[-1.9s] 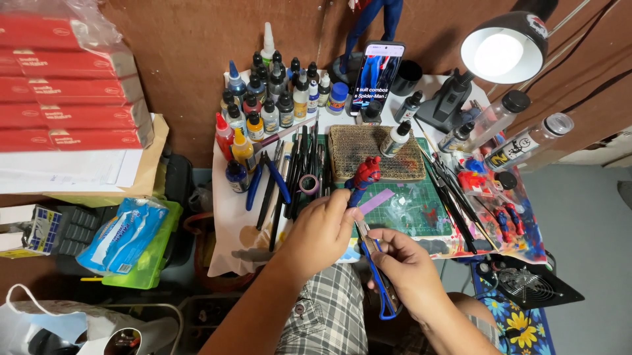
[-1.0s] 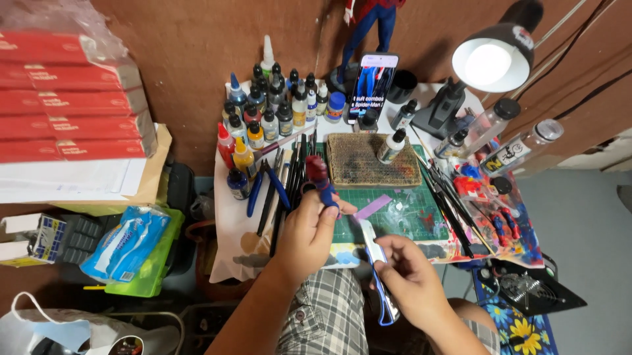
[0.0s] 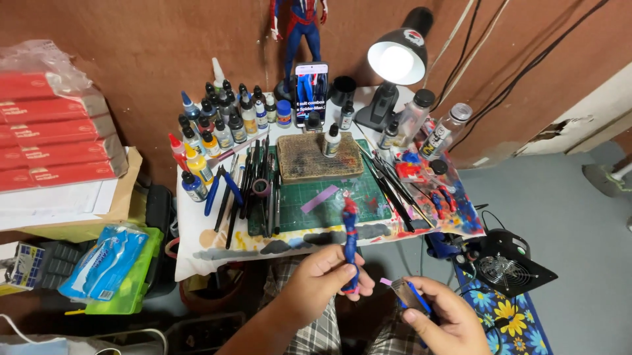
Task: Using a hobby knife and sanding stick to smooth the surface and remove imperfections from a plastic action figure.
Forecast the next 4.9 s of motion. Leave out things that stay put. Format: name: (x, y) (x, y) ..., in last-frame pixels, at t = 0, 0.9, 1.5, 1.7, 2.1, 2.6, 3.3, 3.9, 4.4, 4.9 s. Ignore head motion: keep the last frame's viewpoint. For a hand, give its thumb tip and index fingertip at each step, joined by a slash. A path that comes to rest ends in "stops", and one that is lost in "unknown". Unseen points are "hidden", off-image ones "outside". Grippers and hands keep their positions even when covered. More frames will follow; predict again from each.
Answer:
small red and blue Spider-Man action figure: (351, 242) (330, 256) (329, 275) (330, 277) (355, 293) (367, 330) (369, 305) stops
blue-handled utility knife: (414, 304) (384, 336) (403, 307) (401, 300) (393, 288) (407, 293) (423, 321) outside outside (401, 352)
small piece of purple tape: (385, 281) (390, 297) (428, 269) (423, 263) (375, 270) (388, 272) (403, 278) (385, 316) (377, 315) (384, 313)
left hand: (353, 267)/(361, 266) (357, 274)/(360, 262) (355, 284)/(358, 271) (353, 284)/(357, 269) (362, 340)/(360, 329) (374, 309)/(379, 305) (371, 314)/(380, 318) (364, 309)/(373, 313) (363, 307)/(375, 307) (362, 309)/(366, 320)
right hand: (407, 312)/(407, 282) (391, 325)/(379, 321) (382, 289)/(398, 284) (380, 282)/(395, 277) (374, 291)/(382, 280) (384, 298)/(393, 283) (413, 307)/(408, 305) (403, 343)/(394, 348) (391, 343)/(382, 342) (395, 337)/(382, 344)

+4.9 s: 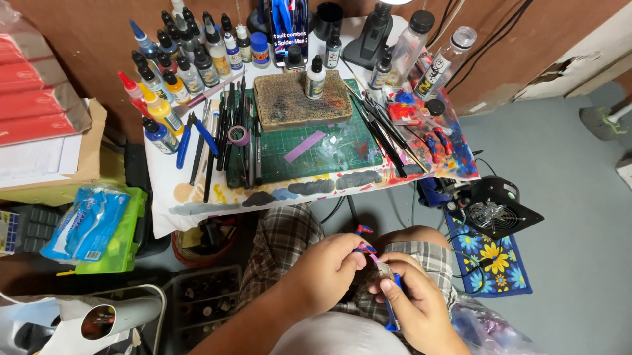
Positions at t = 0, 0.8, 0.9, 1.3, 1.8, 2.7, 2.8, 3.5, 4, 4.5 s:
small red and blue Spider-Man action figure: (362, 248) (362, 245) (362, 245) (362, 234) (357, 226) (353, 251) (338, 274) (333, 280) (339, 277) (329, 283)
blue-handled utility knife: (391, 295) (390, 299) (390, 299) (388, 303) (382, 301) (387, 293) (386, 293) (391, 278) (388, 263) (387, 270)
small piece of purple tape: (374, 258) (373, 256) (372, 258) (369, 264) (364, 262) (381, 250) stops
left hand: (351, 255)/(355, 266) (354, 253)/(364, 256) (353, 253)/(367, 250) (352, 256)/(374, 242) (352, 266)/(365, 232) (354, 256)/(369, 239) (355, 257)/(368, 238) (355, 261)/(362, 259) (356, 260)/(359, 264) (346, 258)/(352, 269)
right hand: (385, 281)/(372, 288) (384, 280)/(380, 284) (383, 281)/(381, 286) (381, 286)/(380, 287) (375, 285)/(370, 283) (387, 275)/(374, 270) (387, 273)/(373, 267) (390, 273)/(377, 265) (389, 268)/(378, 265) (387, 268)/(377, 265)

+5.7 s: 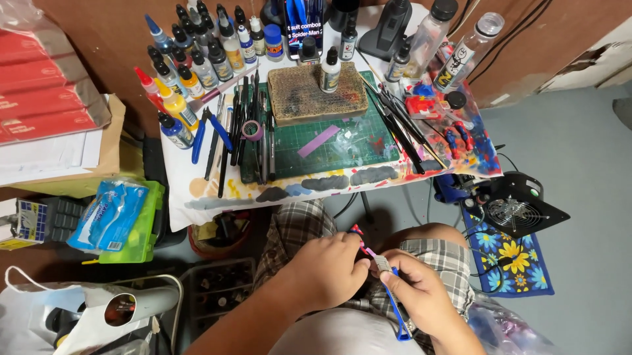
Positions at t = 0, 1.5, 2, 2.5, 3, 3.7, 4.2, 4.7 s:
small red and blue Spider-Man action figure: (355, 233) (352, 218) (356, 221) stops
left hand: (361, 261)/(351, 253) (360, 244)/(352, 251) (356, 246)/(350, 255) (357, 247)/(349, 255) (360, 246)/(353, 246) (332, 251)/(344, 248) (333, 251)/(347, 243) (345, 250)/(347, 252)

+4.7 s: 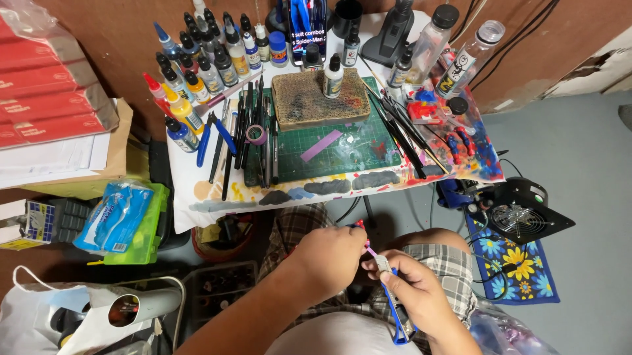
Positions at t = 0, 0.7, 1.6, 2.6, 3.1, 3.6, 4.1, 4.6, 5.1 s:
left hand: (346, 252)/(349, 254) (365, 258)/(352, 252) (361, 255)/(352, 256) stops
right hand: (382, 273)/(373, 275) (379, 272)/(382, 283) stops

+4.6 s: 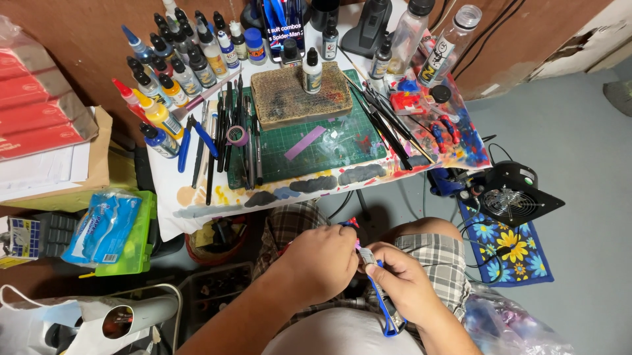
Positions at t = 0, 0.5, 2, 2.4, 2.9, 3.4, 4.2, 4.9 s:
small red and blue Spider-Man action figure: (349, 224) (348, 224) (346, 223) (353, 224) (351, 221) (353, 222) (352, 225) (312, 230)
blue-handled utility knife: (381, 293) (381, 293) (384, 259) (383, 261) (381, 261) (381, 259) (381, 253) (373, 253)
left hand: (350, 251)/(342, 255) (350, 251)/(342, 254) (350, 247)/(345, 250) (355, 248)/(348, 257) (346, 241)/(337, 256) (348, 239)/(349, 255) (337, 245)/(333, 255) (335, 250)/(341, 246)
right hand: (368, 266)/(376, 277) (368, 266)/(376, 277) (363, 248)/(374, 239) (363, 245)/(372, 236) (364, 242)/(370, 235) (363, 238)/(369, 235) (360, 240)/(371, 235) (353, 250)/(353, 247)

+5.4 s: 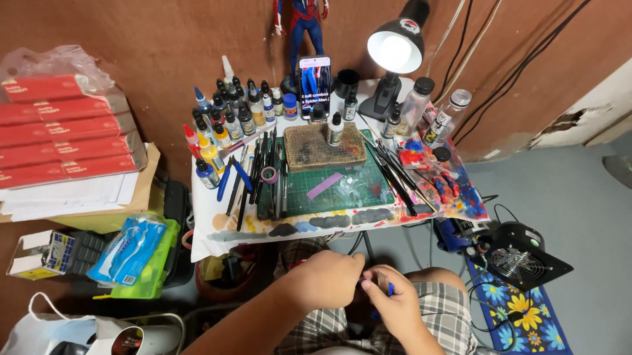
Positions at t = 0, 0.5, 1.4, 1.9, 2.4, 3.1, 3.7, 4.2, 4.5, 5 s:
small red and blue Spider-Man action figure: (301, 263) (318, 251) (311, 254) (269, 221) (259, 216) (263, 172) (299, 168) (306, 167) (306, 167) (298, 166)
blue-handled utility knife: (382, 291) (383, 291) (366, 305) (367, 296) (364, 276) (358, 240) (326, 232) stops
small piece of purple tape: hidden hidden (341, 282) (298, 252) (289, 246) hidden hidden hidden hidden hidden
left hand: (342, 283)/(349, 278) (368, 282)/(376, 275) (337, 271)/(345, 267) (294, 237)/(304, 233) (284, 230)/(297, 228) (284, 187)/(291, 187) (298, 187)/(290, 196) (302, 187)/(296, 193) (302, 188)/(296, 195) (299, 186)/(292, 197)
right hand: (364, 282)/(363, 280) (373, 272)/(374, 286) (361, 287)/(350, 287) (379, 304)/(353, 298) unknown

